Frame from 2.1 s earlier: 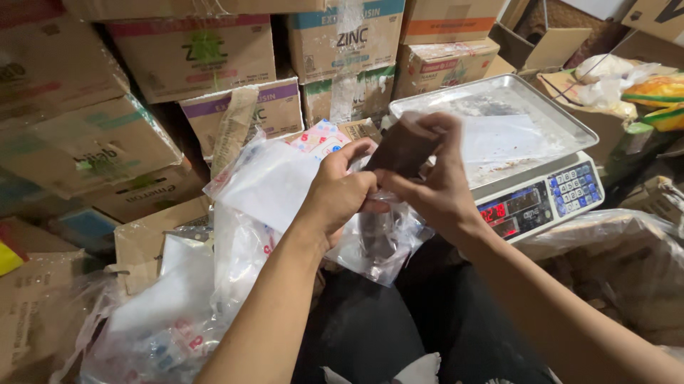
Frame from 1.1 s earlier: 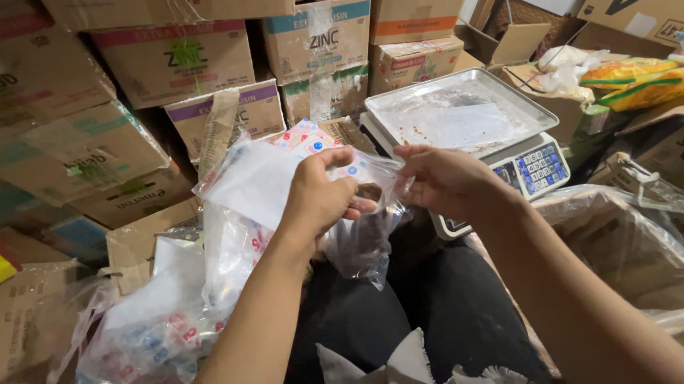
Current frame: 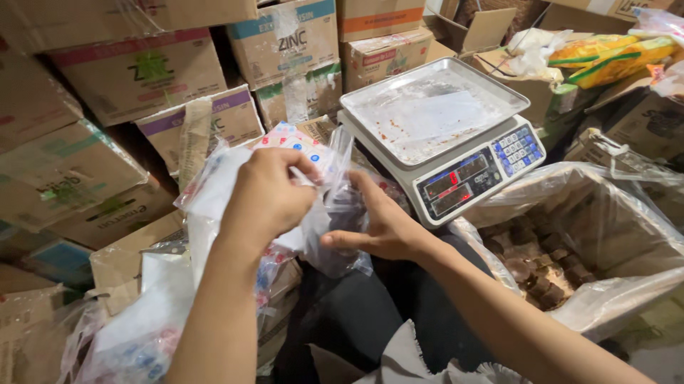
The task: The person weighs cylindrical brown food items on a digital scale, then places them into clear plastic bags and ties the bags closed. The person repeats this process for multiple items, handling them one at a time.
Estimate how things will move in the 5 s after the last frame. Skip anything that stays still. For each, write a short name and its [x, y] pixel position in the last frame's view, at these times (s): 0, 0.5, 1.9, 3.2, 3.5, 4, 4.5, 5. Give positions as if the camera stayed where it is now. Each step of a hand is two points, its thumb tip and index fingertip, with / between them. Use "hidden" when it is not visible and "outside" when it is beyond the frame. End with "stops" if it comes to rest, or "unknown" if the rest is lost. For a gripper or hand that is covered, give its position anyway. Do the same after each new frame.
clear plastic bag: [338, 213] [341, 225] [334, 229] [343, 223] [340, 220] [343, 217] stops
stack of brown cylindrical blocks: [344, 208] [343, 233] [338, 219] [347, 222] [340, 215] stops
left hand: [306, 190]/[315, 178] [325, 214]/[312, 151] [354, 186]/[339, 182] [362, 218]/[342, 189] [345, 198]/[325, 179] [333, 171]/[324, 175] [330, 161]/[323, 169] [328, 157]/[323, 165]
right hand: [330, 246]/[347, 174] [326, 182]/[347, 180] [347, 192]/[342, 180] [349, 150]/[340, 169] [362, 159]/[355, 167] [348, 226]/[351, 212] [356, 201]/[360, 201] [358, 189]/[357, 194]

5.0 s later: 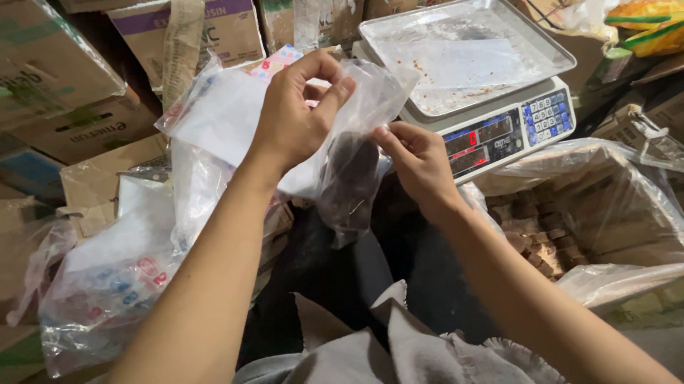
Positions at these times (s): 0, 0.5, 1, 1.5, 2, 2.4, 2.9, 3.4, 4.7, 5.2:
clear plastic bag: [357, 155] [360, 160] [364, 162] [353, 171] [350, 187] [369, 207] [390, 225] [435, 211] [518, 168] [512, 178]
stack of brown cylindrical blocks: [353, 162] [357, 175] [361, 179] [358, 192] [358, 195] [374, 209] [395, 219] [446, 192] [490, 142] [479, 154]
pair of brown cylindrical blocks: [345, 203] [350, 207] [354, 208] [341, 214] [340, 229] [365, 228] [396, 227] [428, 226] [536, 211] [539, 212]
left hand: [351, 80]/[342, 90] [361, 81]/[352, 88] [347, 81]/[339, 92] [342, 81]/[322, 83] [388, 174]/[386, 157] [378, 169]/[382, 175] [399, 199]/[407, 195] [432, 178]/[435, 171] [452, 80]/[461, 73] [419, 109]/[428, 103]
right hand: [378, 128]/[374, 135] [375, 152]/[367, 133] [399, 161]/[393, 112] [347, 117]/[346, 120] [332, 85]/[339, 74] [341, 112]/[313, 49] [414, 185]/[403, 169] [494, 187]/[498, 187] [459, 136]/[435, 124] [450, 149]/[436, 139]

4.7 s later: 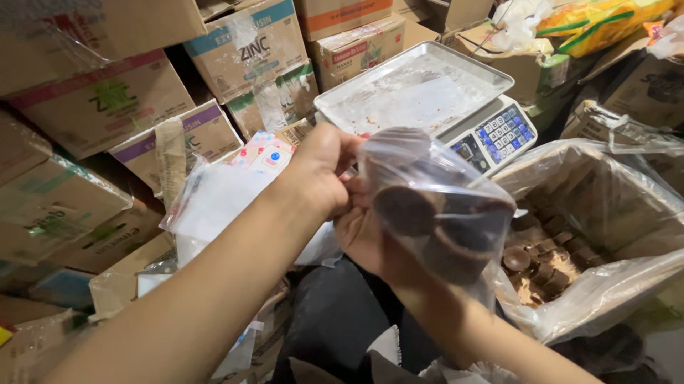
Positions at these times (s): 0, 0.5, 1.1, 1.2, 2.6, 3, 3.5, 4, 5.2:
clear plastic bag: [436, 203] [420, 217] [380, 164] [316, 174] [316, 280] [302, 253] [294, 277] [286, 279] [294, 266]
stack of brown cylindrical blocks: [406, 187] [388, 203] [363, 160] [359, 173] [318, 275] hidden hidden hidden [288, 265]
pair of brown cylindrical blocks: [462, 237] [455, 240] [404, 167] hidden hidden hidden hidden hidden hidden
left hand: [362, 145]/[368, 138] [338, 175]/[347, 168] [332, 164]/[341, 165] [324, 171]/[325, 160] [306, 254]/[300, 248] [298, 272]/[298, 238] [280, 247]/[263, 234] [274, 240]/[250, 230] [286, 227]/[285, 232]
right hand: [374, 189]/[354, 184] [364, 204]/[348, 199] [357, 193]/[350, 177] [340, 189]/[339, 187] [320, 232]/[319, 250] [304, 253]/[311, 236] [295, 248]/[300, 237] [292, 241]/[308, 219] [298, 242]/[295, 229]

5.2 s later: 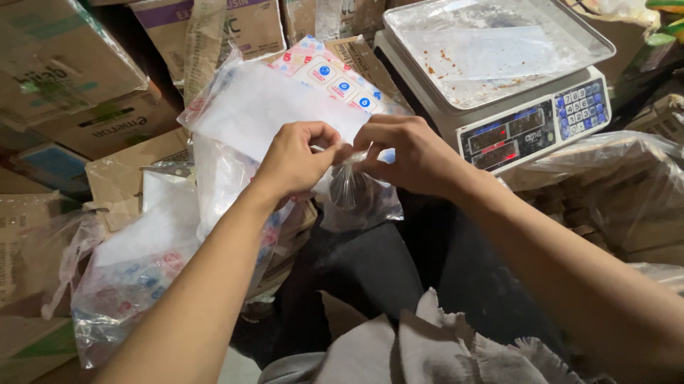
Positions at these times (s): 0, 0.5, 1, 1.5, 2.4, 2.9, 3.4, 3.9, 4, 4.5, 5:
clear plastic bag: [358, 194] [357, 205] [363, 202] [378, 200] outside outside outside outside outside outside hidden
stack of brown cylindrical blocks: [351, 192] [353, 200] [360, 198] hidden hidden outside outside outside outside hidden hidden
left hand: [342, 149]/[338, 154] [343, 154]/[344, 147] [356, 170]/[354, 141] [370, 174]/[375, 156] outside outside outside outside outside outside [592, 218]/[605, 204]
right hand: [358, 168]/[359, 153] [354, 163]/[368, 165] [357, 158]/[375, 169] [371, 146]/[376, 172] outside outside outside outside outside [674, 371]/outside [623, 241]/[651, 228]

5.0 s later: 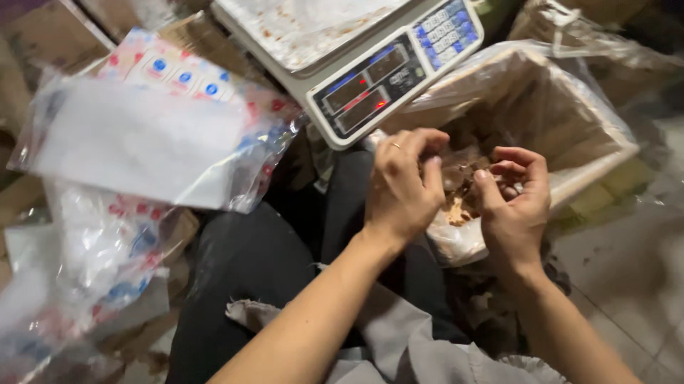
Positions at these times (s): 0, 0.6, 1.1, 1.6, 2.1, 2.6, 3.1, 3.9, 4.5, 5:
single round brown block: hidden hidden hidden hidden hidden hidden hidden [281, 219] [292, 185] [376, 97]
left hand: [431, 160]/[440, 143] [260, 229]/[253, 213] [248, 239]/[246, 228] [293, 232]/[290, 226] [298, 214]/[291, 210] [307, 207]/[297, 204] [308, 218]/[296, 215] [292, 221]/[289, 228] [299, 175]/[289, 185] [386, 84]/[369, 107]
right hand: [480, 171]/[502, 152] [340, 154]/[352, 131] [266, 168]/[271, 145] [248, 182]/[255, 171] [232, 143]/[241, 142] [199, 123]/[206, 115] [217, 130]/[224, 126] [251, 163]/[264, 147] [312, 165]/[311, 141] [412, 104]/[403, 88]

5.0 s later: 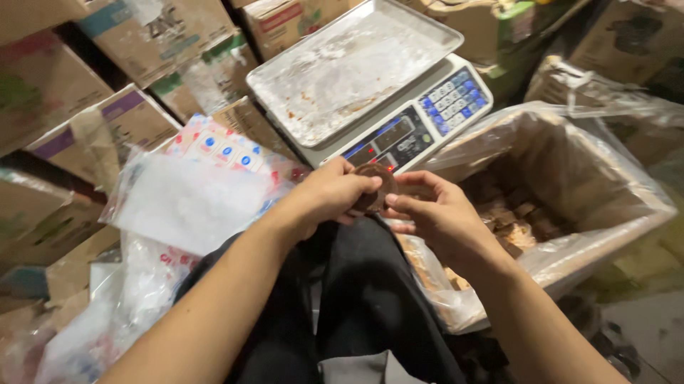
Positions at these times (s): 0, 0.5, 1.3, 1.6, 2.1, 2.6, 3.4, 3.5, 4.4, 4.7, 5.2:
single round brown block: [373, 187] [433, 156] [309, 95] stops
flat pack of clear plastic bags: [192, 201] [192, 201] [148, 198] [137, 187] [155, 175] [193, 174] stops
handful of brown cylindrical blocks: hidden hidden hidden hidden hidden hidden hidden hidden hidden [479, 239] [464, 189]
left hand: [379, 179]/[369, 193] [435, 125]/[406, 137] [271, 179]/[248, 154] [254, 154]/[246, 144] [233, 124]/[226, 138] [284, 87]/[280, 102] [430, 195]/[430, 190] [429, 203]/[431, 203] [433, 215]/[429, 213] [434, 218]/[432, 215] [431, 170]/[451, 191]
right hand: [393, 196]/[392, 181] [450, 163]/[462, 158] [316, 97]/[335, 87] [311, 95]/[329, 84] [460, 167]/[475, 161] [462, 233]/[474, 240] [440, 218]/[475, 220] [432, 225]/[456, 215] [448, 245]/[465, 243] [459, 240]/[479, 234] [447, 185]/[479, 170]

